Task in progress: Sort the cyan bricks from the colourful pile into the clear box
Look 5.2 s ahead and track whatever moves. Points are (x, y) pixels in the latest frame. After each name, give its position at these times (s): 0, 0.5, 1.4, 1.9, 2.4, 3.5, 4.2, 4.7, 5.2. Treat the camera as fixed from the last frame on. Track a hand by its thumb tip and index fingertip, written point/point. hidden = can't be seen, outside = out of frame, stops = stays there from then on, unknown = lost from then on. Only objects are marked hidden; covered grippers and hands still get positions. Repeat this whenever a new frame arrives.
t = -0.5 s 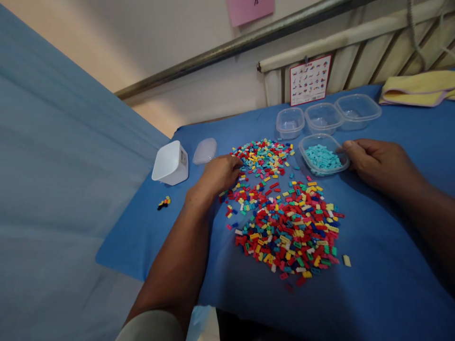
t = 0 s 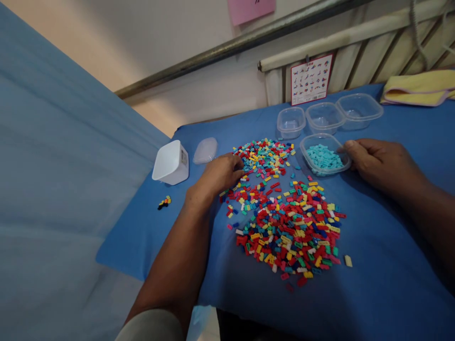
left hand: (242, 173)/(241, 172) (242, 172)/(249, 173) (242, 174)/(247, 175) (241, 174)/(245, 176) (244, 165)/(247, 167) (251, 158)/(255, 157) (249, 178)/(252, 180) (253, 172)/(260, 167) (253, 175)/(262, 164)

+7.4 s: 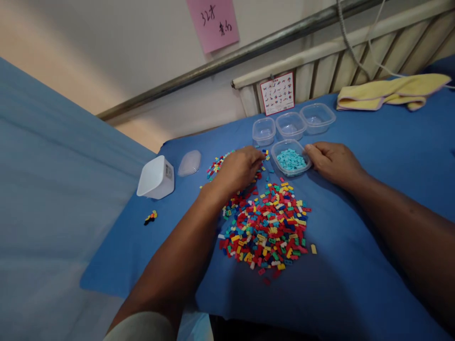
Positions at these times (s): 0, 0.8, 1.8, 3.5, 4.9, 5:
left hand: (261, 162)/(266, 164) (254, 196)/(250, 179) (249, 188)/(251, 174) (253, 189)/(253, 190) (242, 179)/(245, 180) (240, 180)/(243, 180)

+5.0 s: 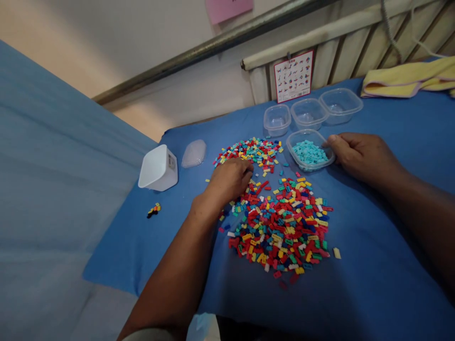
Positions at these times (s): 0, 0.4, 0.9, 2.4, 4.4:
left hand: (250, 172)/(253, 173) (248, 176)/(253, 177) (266, 165)/(269, 168) (273, 158)/(278, 159) (236, 167)/(242, 164)
right hand: (330, 140)/(341, 158) (329, 140)/(337, 159) (329, 139)/(337, 157) (329, 138)/(337, 157) (329, 143)/(330, 157)

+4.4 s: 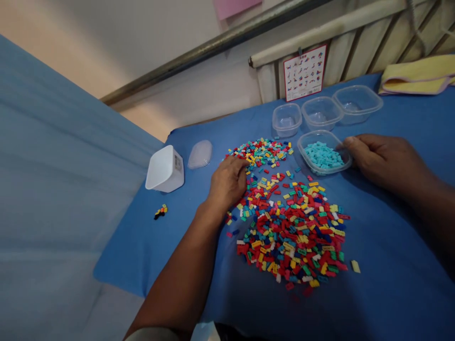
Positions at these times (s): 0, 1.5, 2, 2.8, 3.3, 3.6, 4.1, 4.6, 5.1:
small cyan brick: hidden hidden hidden hidden hidden (265, 174) (318, 140) hidden hidden
left hand: (243, 168)/(250, 165) (250, 178)/(254, 177) (254, 172)/(256, 174) (291, 146)/(298, 140) (263, 180)/(261, 181) (263, 177)/(264, 178) (312, 148)/(321, 140) (215, 162)/(220, 155) (221, 173)/(231, 166)
right hand: (346, 144)/(346, 159) (347, 145)/(350, 161) (346, 143)/(353, 162) (345, 139)/(354, 160) (346, 141)/(353, 161) (345, 140)/(355, 161) (345, 140)/(353, 160) (345, 144)/(350, 161) (347, 148)/(340, 156)

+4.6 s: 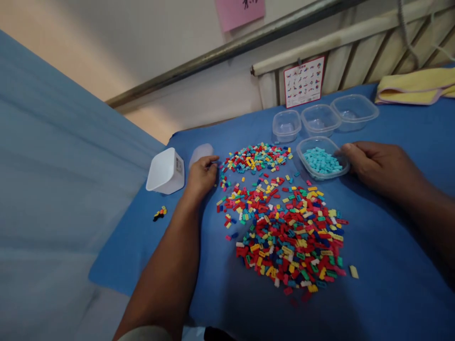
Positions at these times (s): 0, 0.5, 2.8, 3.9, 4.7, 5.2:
left hand: (216, 165)/(221, 157) (222, 176)/(232, 169) (312, 143)/(315, 137) (239, 174)/(245, 163) (244, 176)/(249, 175) (245, 172)/(250, 169)
right hand: (343, 149)/(348, 166) (345, 153)/(339, 161) (342, 145)/(351, 166) (344, 149)/(346, 166) unknown

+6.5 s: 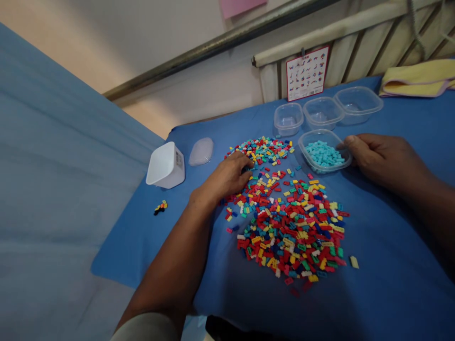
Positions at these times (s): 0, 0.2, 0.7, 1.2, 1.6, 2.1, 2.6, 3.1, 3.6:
small cyan brick: hidden hidden hidden hidden hidden (251, 171) (245, 165) (314, 132) hidden
left hand: (248, 173)/(253, 170) (249, 174)/(256, 166) (246, 175)/(257, 172) (246, 174)/(256, 173) (247, 174)/(254, 174) (246, 176)/(250, 176) (245, 171)/(248, 167) (307, 139)/(314, 137) (281, 133)/(286, 132)
right hand: (346, 143)/(340, 155) (347, 143)/(342, 156) (346, 143)/(344, 157) (346, 144)/(341, 156) (346, 142)/(347, 159) (346, 142)/(349, 160) unknown

